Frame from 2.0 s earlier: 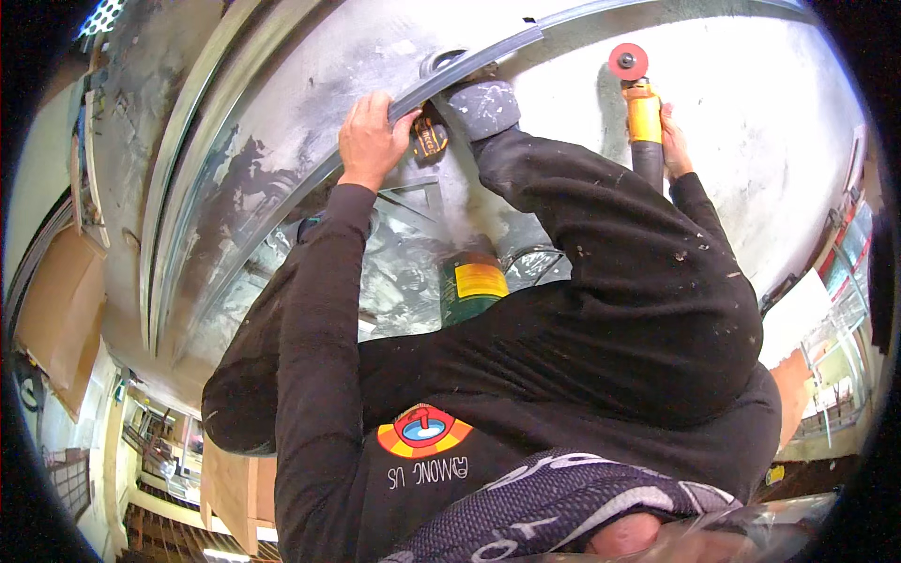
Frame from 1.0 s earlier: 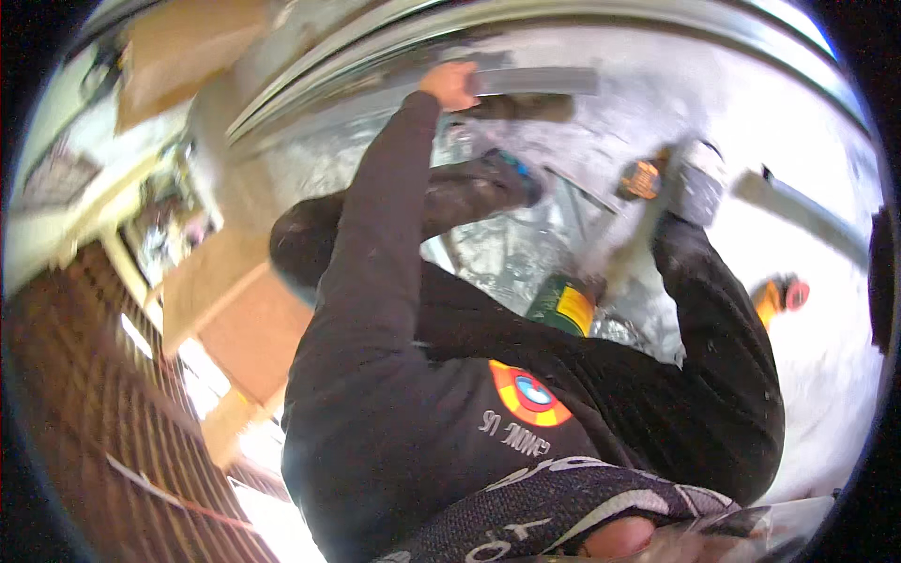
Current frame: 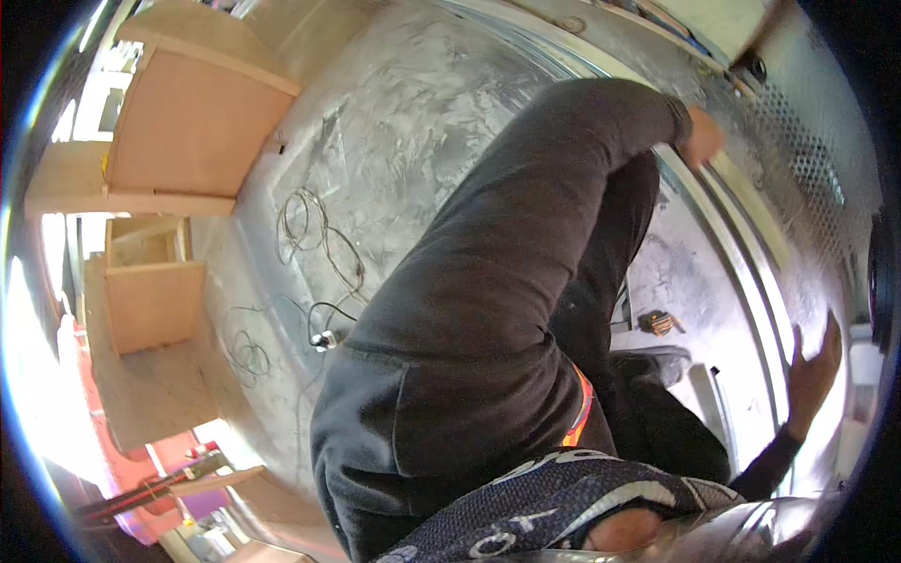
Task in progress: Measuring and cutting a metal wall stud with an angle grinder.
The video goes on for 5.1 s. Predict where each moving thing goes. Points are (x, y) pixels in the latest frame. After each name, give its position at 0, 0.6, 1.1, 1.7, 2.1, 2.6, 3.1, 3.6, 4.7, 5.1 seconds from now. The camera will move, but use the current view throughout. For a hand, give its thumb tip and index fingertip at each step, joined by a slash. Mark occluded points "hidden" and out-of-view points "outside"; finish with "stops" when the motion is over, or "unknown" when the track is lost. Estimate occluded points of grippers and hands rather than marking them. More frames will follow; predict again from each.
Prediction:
medium-length metal stud: (690, 152) (737, 194) (714, 163) (487, 86) (400, 160) (384, 192) (417, 191) stops
short metal stud offcut: (497, 203) (497, 203) (497, 203) (497, 203) (497, 203) (497, 203) (495, 193) hidden (742, 284) (706, 332)
left hand: (688, 158)/(689, 153) (719, 198)/(727, 192) (686, 160)/(693, 153) (511, 86)/(510, 81) (410, 165)/(417, 162) (399, 211)/(403, 208) (473, 226)/(465, 207) (582, 222)/(590, 204) (739, 238)/(758, 244) (766, 218)/(798, 215)
right hand: (806, 331)/(832, 311) (759, 208)/(759, 193) (736, 176)/(735, 161) (719, 317)/(718, 293) (741, 421)/(746, 412) (743, 456)/(741, 454) (750, 368)/(761, 358) (702, 368)/(707, 366) (699, 284)/(711, 290) (665, 318)/(667, 322)

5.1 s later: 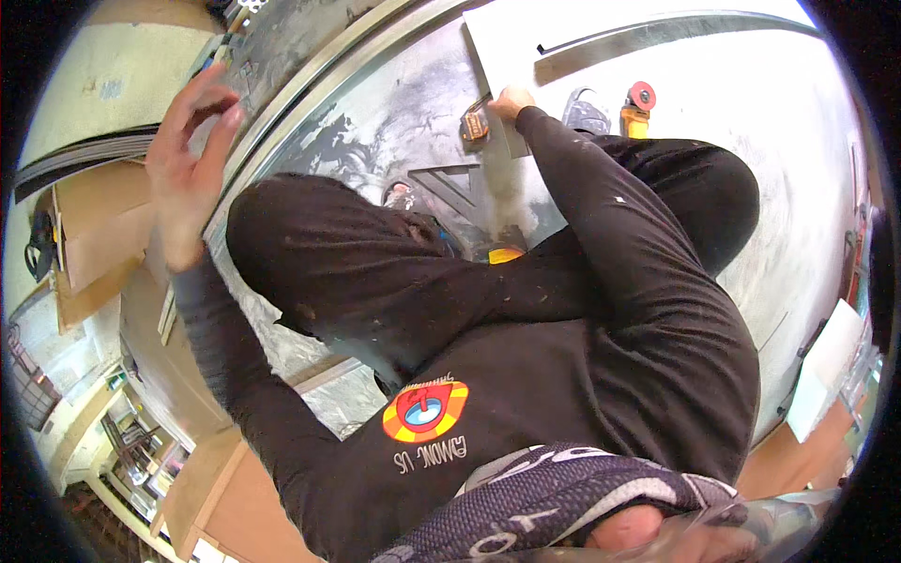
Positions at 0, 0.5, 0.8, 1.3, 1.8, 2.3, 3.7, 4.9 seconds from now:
long metal stud: (704, 17) (704, 17) (704, 17) outside (531, 3) (469, 73) (473, 95) (588, 68)
short metal stud offcut: (493, 70) (549, 70) (407, 209) stops
left hand: (236, 113)/(220, 65) (353, 162)/(371, 107) (361, 175)/(374, 122) (379, 234)/(383, 187) (405, 218)/(408, 178) (406, 206)/(399, 203) (425, 177)/(422, 162) (467, 132)/(463, 119)
right hand: (490, 107)/(498, 103) (508, 79)/(511, 76) (561, 45)/(571, 50) (596, 45)/(594, 43) (402, 91)/(396, 92) (510, 76)/(485, 46) (517, 82)/(499, 50) (448, 91)/(443, 88)

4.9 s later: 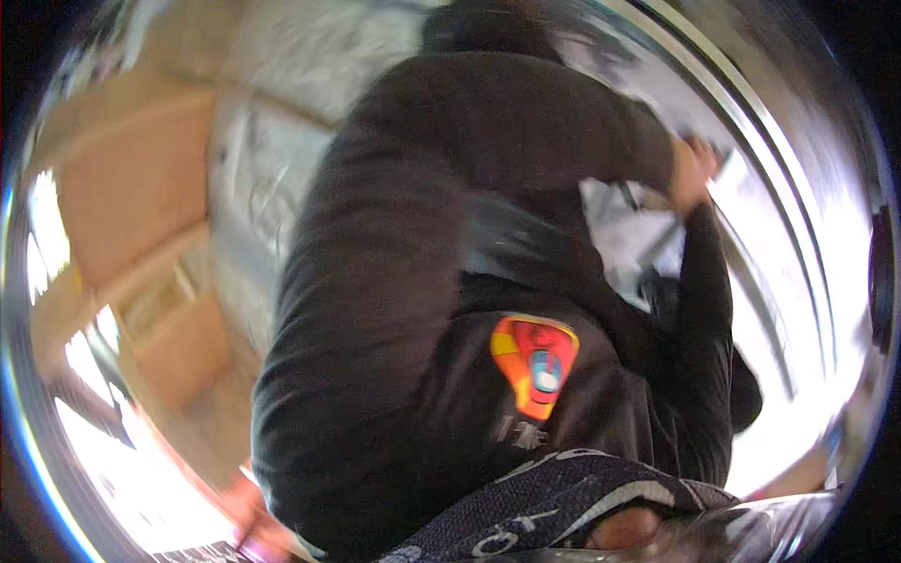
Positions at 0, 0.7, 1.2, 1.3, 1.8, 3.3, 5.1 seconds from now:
long metal stud: (721, 225) (647, 103) (577, 53) stops
tape measure: hidden (610, 135) (664, 184) (691, 184) (761, 293) (829, 211) (802, 290)
left hand: (641, 156)/(644, 141) (609, 123)/(618, 106) (597, 56)/(595, 38) (600, 73)/(598, 50) (562, 39)/(560, 18) (790, 126)/(775, 127) outside
right hand: (649, 105)/(648, 97) (624, 149)/(622, 123) (665, 138)/(665, 145) (685, 159)/(685, 179) (717, 206)/(733, 214) (789, 142)/(797, 129) (791, 204)/(787, 204)

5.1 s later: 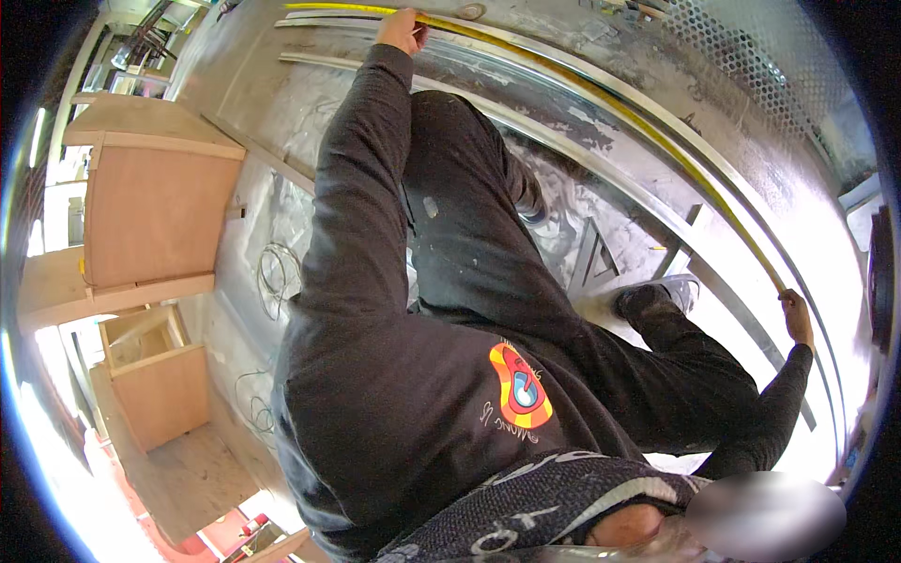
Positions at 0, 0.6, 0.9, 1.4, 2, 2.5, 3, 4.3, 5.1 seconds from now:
tape measure: (788, 300) (753, 242) (792, 335) (755, 306) (767, 327) (753, 315) (723, 286) (699, 274) (701, 274)
left hand: (416, 9)/(421, 14) (449, 13)/(456, 12) outside/(432, 11) (396, 38)/(404, 35) (413, 41)/(423, 41) (398, 39)/(408, 42) (400, 40)/(413, 41) (402, 47)/(409, 52) (404, 52)/(413, 54)
right hand: (783, 291)/(781, 295) (744, 240)/(745, 245) (791, 323)/(791, 327) (749, 298)/(752, 309) (763, 315)/(766, 323) (747, 302)/(750, 313) (717, 275)/(721, 288) (693, 262)/(696, 276) (694, 265)/(698, 279)

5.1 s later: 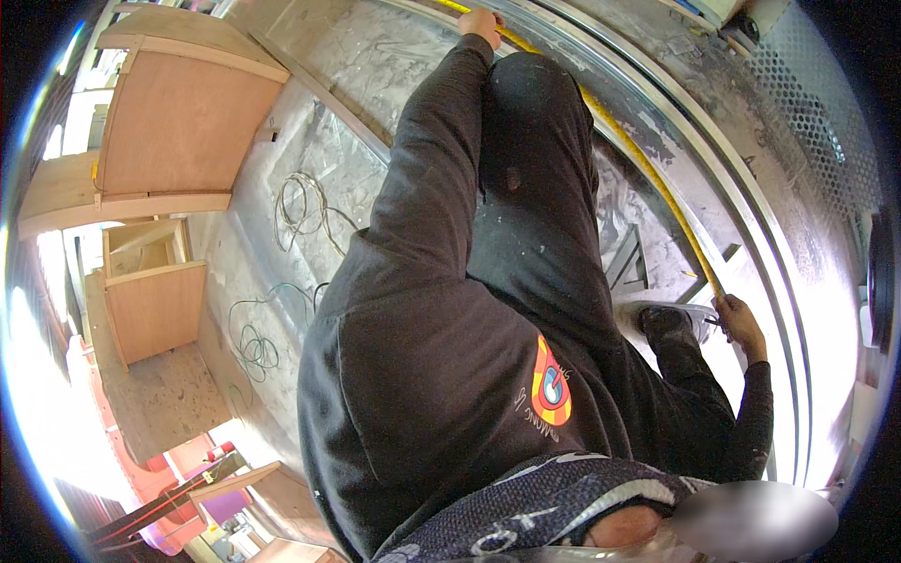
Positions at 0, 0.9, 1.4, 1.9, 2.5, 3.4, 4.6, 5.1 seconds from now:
long metal stud: (650, 175) (650, 175) (650, 175) (650, 175) (650, 175) (677, 242) (684, 227) (691, 243)
tape measure: (725, 310) (725, 310) (744, 309) (767, 319) (766, 324) (750, 328) (724, 286) (731, 293)
left hand: (481, 10)/(491, 14) (502, 27)/(500, 30) (494, 11)/(500, 19) (486, 15)/(486, 9) (636, 35)/(631, 29) (683, 256)/(702, 237) (649, 210)/(666, 185) (689, 259)/(702, 239)
right hand: (719, 298)/(719, 312) (719, 297)/(719, 313) (737, 293)/(737, 307) (747, 288)/(746, 298) (760, 314)/(760, 319) (734, 318)/(734, 327) (733, 310)/(736, 321) (733, 309)/(734, 320)

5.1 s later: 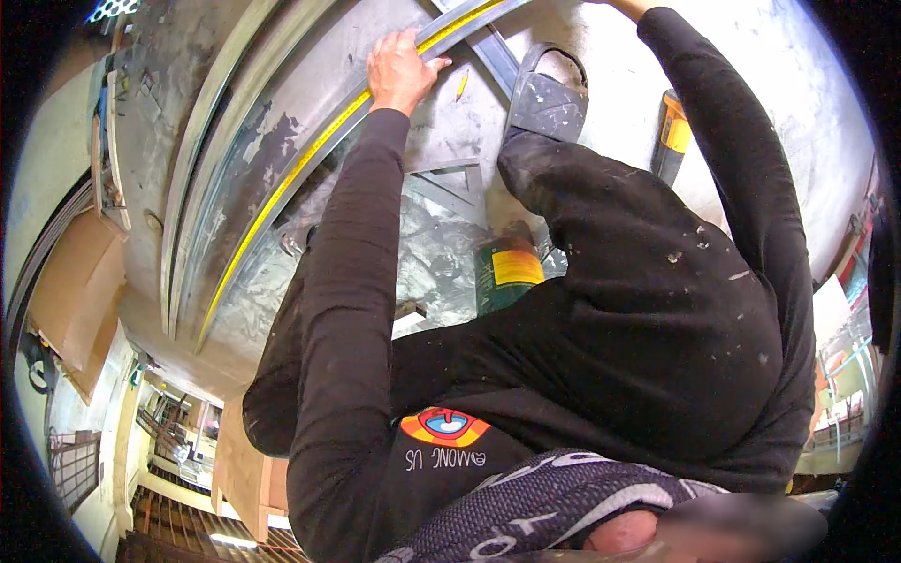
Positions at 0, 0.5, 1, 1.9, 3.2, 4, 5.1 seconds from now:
long metal stud: (408, 56) (383, 90) (371, 108) (349, 131) stops
tape measure: (493, 4) (507, 8) (512, 3) (541, 23) stops
short yellow pencil: (462, 86) (462, 86) (462, 86) hidden (458, 32) (459, 44) (467, 45)
left hand: (433, 63)/(399, 38) (388, 116)/(353, 91) (420, 49)/(407, 53) (427, 41)/(409, 48) stops
right hand: outside outside outside (459, 88)/(442, 81) (458, 36)/(453, 27) (449, 44)/(447, 38) (455, 43)/(452, 39)

